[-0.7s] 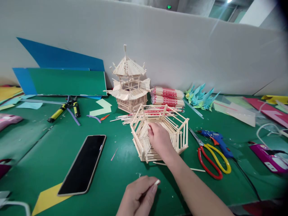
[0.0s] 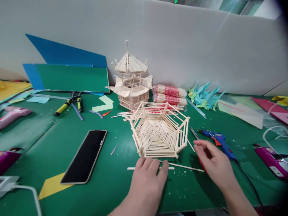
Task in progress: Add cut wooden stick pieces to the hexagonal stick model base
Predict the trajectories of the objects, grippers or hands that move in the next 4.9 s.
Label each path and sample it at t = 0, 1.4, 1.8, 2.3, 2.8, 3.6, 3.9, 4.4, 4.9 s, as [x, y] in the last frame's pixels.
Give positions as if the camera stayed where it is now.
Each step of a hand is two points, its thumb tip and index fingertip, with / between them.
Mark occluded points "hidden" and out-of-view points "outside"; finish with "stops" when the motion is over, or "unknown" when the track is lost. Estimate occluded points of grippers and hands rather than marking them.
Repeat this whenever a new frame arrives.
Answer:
wooden stick: [151, 169] [162, 151] [162, 150] [161, 148] [162, 150] [163, 151] [162, 150] [163, 151] [163, 154]
left hand: [161, 171]/[168, 165] [164, 148]/[167, 149] [163, 148]/[167, 147] [163, 147]/[166, 146] [162, 148]/[165, 148] [162, 148]/[165, 149] [164, 149]/[166, 148] [164, 149]/[167, 149] [160, 151]/[166, 153]
right hand: [195, 148]/[193, 146] [175, 158]/[182, 147] [176, 153]/[177, 146] [179, 152]/[178, 147] [178, 152]/[177, 148] [177, 153]/[177, 149] [177, 153]/[176, 149] [178, 153]/[178, 149] [178, 154]/[179, 151]

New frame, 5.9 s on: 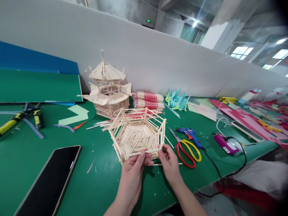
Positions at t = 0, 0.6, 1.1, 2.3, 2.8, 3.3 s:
red and yellow scissors: [184, 148] [184, 148] [184, 148] [185, 148] [184, 171] [174, 174]
wooden stick: [143, 152] [144, 152] [143, 154] [158, 164] [154, 159] [149, 164]
left hand: [147, 151]/[148, 151] [148, 151]/[149, 150] [147, 153]/[151, 154] [160, 166]/[164, 166] [157, 160]/[160, 158] [153, 165]/[160, 161]
right hand: [160, 150]/[158, 148] [163, 153]/[161, 156] [158, 151]/[157, 163] [192, 149]/[191, 146] [191, 185]/[185, 166] [175, 166]/[172, 172]

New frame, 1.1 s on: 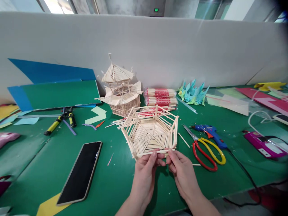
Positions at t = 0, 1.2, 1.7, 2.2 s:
red and yellow scissors: [203, 148] [203, 147] [201, 173] [189, 175]
wooden stick: [154, 152] [170, 164] [165, 159] [159, 164]
left hand: [157, 151]/[162, 153] [171, 167]/[176, 166] [168, 161]/[171, 158] [163, 165]/[171, 161]
right hand: [170, 150]/[169, 162] [211, 149]/[210, 145] [210, 190]/[202, 167] [190, 167]/[186, 173]

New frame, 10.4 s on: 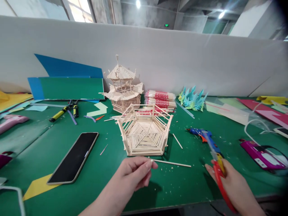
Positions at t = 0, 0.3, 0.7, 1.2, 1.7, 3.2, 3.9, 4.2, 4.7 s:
red and yellow scissors: [218, 166] [196, 154] stops
wooden stick: [146, 163] [144, 175] [126, 173] [144, 159] [157, 155] [144, 147] [145, 144] stops
left hand: [155, 160]/[160, 170] [141, 177]/[151, 170] [146, 179]/[153, 180] [157, 160]/[161, 156] [160, 158]/[163, 154] [145, 144]/[149, 145] [147, 142]/[149, 142] stops
right hand: [207, 164]/[209, 161] [192, 160]/[197, 151] [149, 171]/[150, 174] [163, 160]/[162, 154] [177, 152]/[176, 156] [161, 149]/[165, 136] [162, 146]/[165, 134] stops

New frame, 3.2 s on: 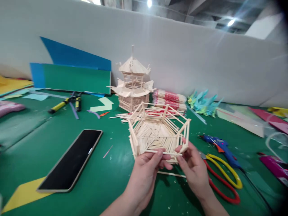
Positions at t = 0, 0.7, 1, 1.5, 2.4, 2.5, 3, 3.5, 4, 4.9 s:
left hand: [164, 150]/[168, 152] [167, 148]/[167, 148] [167, 148]/[167, 149] [166, 148]/[166, 148] [136, 157]/[136, 144] [139, 157]/[140, 144] [140, 153]/[142, 161] [138, 156]/[141, 147] [138, 154]/[140, 154] [140, 152]/[137, 150]
right hand: [179, 157]/[182, 142] [180, 153]/[182, 139] [180, 153]/[181, 139] [179, 153]/[182, 139] [152, 166]/[150, 161] [150, 157]/[149, 155] [144, 153]/[144, 153] [144, 152]/[144, 153] [143, 153]/[143, 155] [149, 148]/[145, 147]

